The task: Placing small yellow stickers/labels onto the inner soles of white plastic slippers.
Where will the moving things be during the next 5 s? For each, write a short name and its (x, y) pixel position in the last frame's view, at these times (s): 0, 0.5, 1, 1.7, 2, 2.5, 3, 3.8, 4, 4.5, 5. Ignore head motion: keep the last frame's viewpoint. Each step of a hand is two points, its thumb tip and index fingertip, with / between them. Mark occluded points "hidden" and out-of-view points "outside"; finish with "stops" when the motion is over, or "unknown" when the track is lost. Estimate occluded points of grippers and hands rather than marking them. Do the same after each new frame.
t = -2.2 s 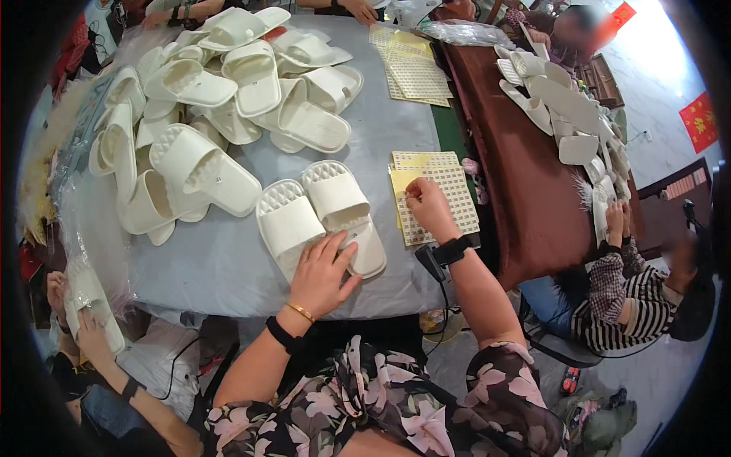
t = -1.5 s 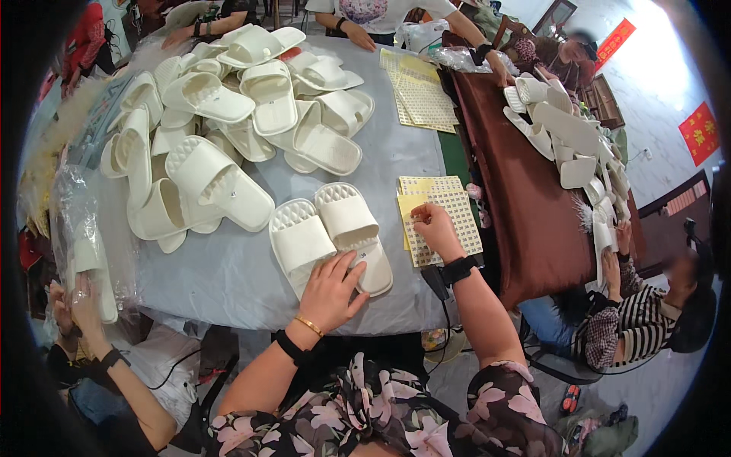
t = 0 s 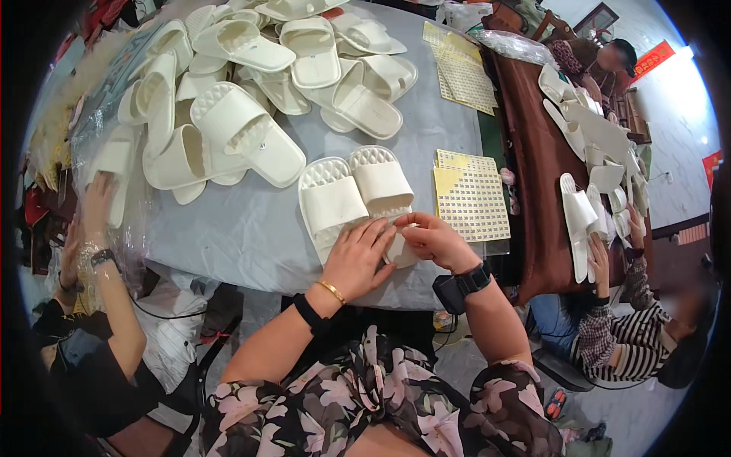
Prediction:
white slipper: (333, 210) (333, 210) (333, 210) (328, 214) (302, 185) (191, 53) stops
white slipper: (385, 202) (385, 202) (385, 202) (382, 220) (365, 198) (264, 35) stops
white slipper: (577, 225) (577, 225) (577, 225) (577, 225) (577, 225) (577, 225) (577, 225) (539, 201) (466, 210) (318, 243) (323, 226)
white slipper: hidden hidden (594, 231) (594, 231) (594, 231) (594, 231) (594, 231) (571, 196) (513, 184) (388, 218) (384, 210)
left hand: (392, 265)/(393, 229) (395, 262)/(394, 224) (389, 268)/(385, 236) (390, 242)/(365, 209) (369, 222)/(335, 181) (277, 93)/(263, 61) (306, 226)/(299, 196) (318, 231)/(305, 205) (317, 229)/(305, 201) (301, 237)/(280, 207) (368, 258)/(373, 231)
right hand: (404, 231)/(397, 225) (414, 231)/(407, 218) (419, 238)/(414, 224) (416, 243)/(411, 228) (417, 241)/(411, 226) (416, 244)/(410, 234) (550, 226)/(547, 219) (549, 211)/(555, 196) (489, 225)/(499, 199) (408, 255)/(411, 230) (394, 256)/(405, 219)

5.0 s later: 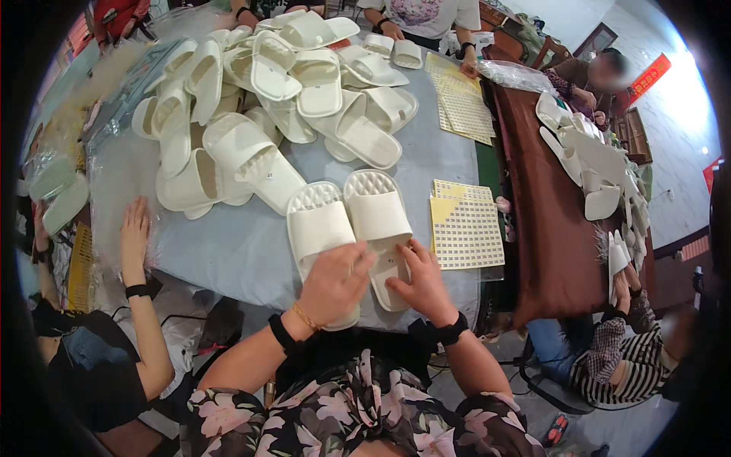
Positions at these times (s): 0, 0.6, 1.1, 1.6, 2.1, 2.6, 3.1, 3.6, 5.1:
small size sticker: hidden hidden hidden (447, 220) hidden hidden hidden (406, 263) (391, 259)
left hand: (365, 282)/(370, 256) (383, 300)/(391, 270) (384, 299)/(392, 268) (382, 298)/(389, 267) (395, 295)/(397, 265) (393, 293)/(397, 263) (398, 297)/(402, 268) (385, 300)/(392, 268) (385, 299)/(389, 262)
right hand: (390, 281)/(402, 246) (459, 224)/(460, 212) (453, 228)/(452, 218) (452, 225)/(451, 218) (464, 225)/(464, 218) (462, 219)/(463, 214) (478, 224)/(480, 215) (416, 267)/(411, 262) (399, 268)/(395, 258)

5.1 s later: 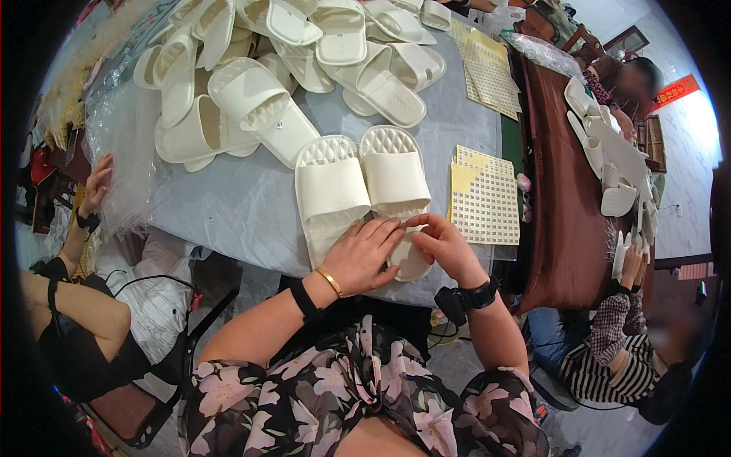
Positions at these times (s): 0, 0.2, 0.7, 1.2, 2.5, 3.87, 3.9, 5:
white slipper: (333, 201) (333, 201) (333, 201) (333, 201) (253, 65) hidden hidden hidden
white slipper: (396, 199) (396, 199) (396, 199) (396, 199) (349, 65) hidden hidden hidden
white slipper: hidden hidden hidden hidden (589, 260) (576, 248) (576, 248) (361, 215)
white slipper: hidden hidden hidden hidden (608, 269) (598, 258) (596, 257) (419, 200)
left hand: (394, 268)/(402, 229) (394, 268)/(403, 229) (394, 268)/(402, 229) (391, 267)/(398, 238) (360, 65)/(313, 46) (334, 234)/(329, 206) (338, 234)/(333, 205) (305, 212)/(298, 188)
right hand: (412, 236)/(408, 225) (412, 236)/(407, 225) (411, 239)/(407, 226) (421, 230)/(420, 213) (437, 230)/(434, 222) (583, 259)/(586, 251) (584, 262)/(585, 254) (370, 231)/(381, 211)

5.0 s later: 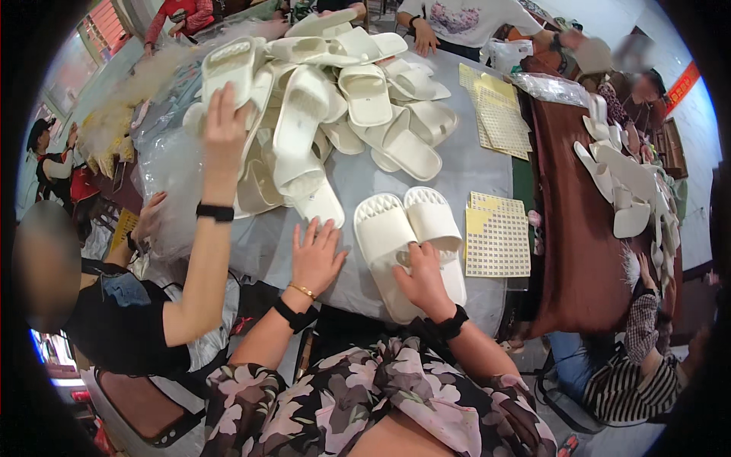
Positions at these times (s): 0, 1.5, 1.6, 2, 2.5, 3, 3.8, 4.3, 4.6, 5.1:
white slipper: (388, 254) (371, 241) stops
white slipper: (437, 240) (421, 243) stops
small size sticker: hidden hidden hidden hidden (472, 239) (435, 262) (427, 266) stops
left hand: (342, 252)/(336, 232) (417, 291)/(422, 264) unknown
right hand: (396, 268)/(406, 251) (470, 242)/(470, 234) (470, 242)/(471, 235) (471, 242)/(474, 234) (471, 243)/(474, 237) (444, 268)/(440, 263) (435, 268)/(429, 266) (447, 266)/(443, 259) (454, 269)/(449, 262) (453, 271)/(450, 267)

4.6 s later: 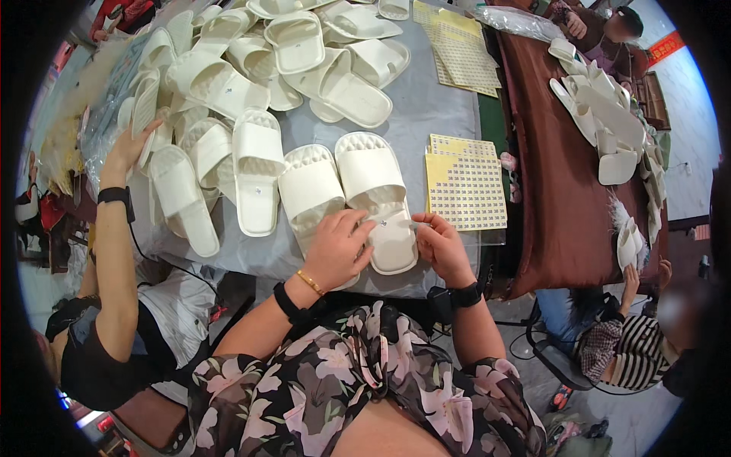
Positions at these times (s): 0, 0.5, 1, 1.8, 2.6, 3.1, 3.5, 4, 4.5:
white slipper: (314, 203) (314, 203) (314, 203) (314, 203) (314, 203) (323, 214) (327, 200) (329, 189) (211, 72)
white slipper: (376, 200) (376, 200) (376, 200) (376, 200) (376, 200) (376, 200) (381, 192) (380, 200) (281, 67)
white slipper: (183, 198) (183, 198) (181, 197) (219, 142) (202, 25) (195, 43) stops
left hand: (371, 251)/(374, 224) (303, 252)/(304, 236) (223, 210)/(196, 202) (256, 149)/(250, 146) (216, 14)/(218, 12) (382, 228)/(354, 223) (370, 196)/(345, 203) (362, 195)/(349, 202) (217, 56)/(207, 65)

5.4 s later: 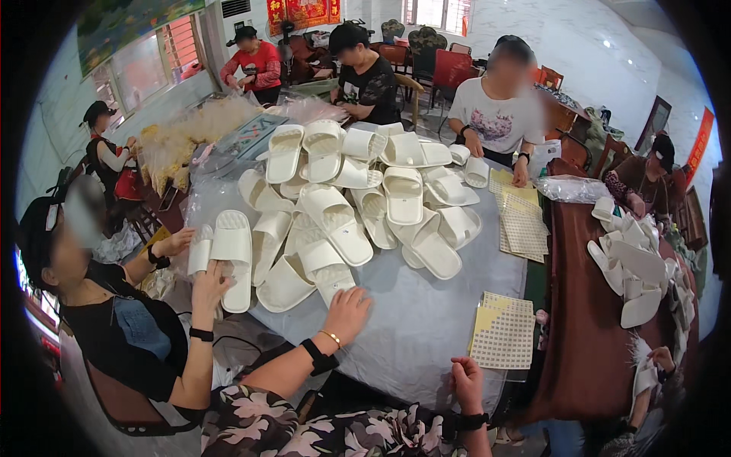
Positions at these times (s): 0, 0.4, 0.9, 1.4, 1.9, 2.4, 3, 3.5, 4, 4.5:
white slipper: (641, 307) (641, 307) (641, 307) (641, 307) (641, 307) (639, 304) (679, 279) (640, 282) (413, 301) (349, 298)
white slipper: hidden hidden hidden hidden hidden (625, 289) (633, 292) (550, 277) (400, 345) (400, 341)
left hand: (367, 314)/(369, 299) (343, 300)/(349, 292) (370, 342)/(374, 325) (378, 354)/(381, 337) (373, 353)/(377, 335) (366, 352)/(371, 333) (370, 350)/(372, 334) (401, 361)/(397, 328) (378, 321)/(387, 317) (372, 345)/(347, 314)
right hand: (455, 363)/(452, 362) (456, 364)/(452, 363) (501, 364)/(495, 361) (542, 357)/(538, 353) (608, 312)/(617, 314) (610, 309)/(625, 318) (671, 298)/(666, 297) (649, 336)/(638, 321) (454, 363)/(455, 340) (418, 368)/(431, 346)

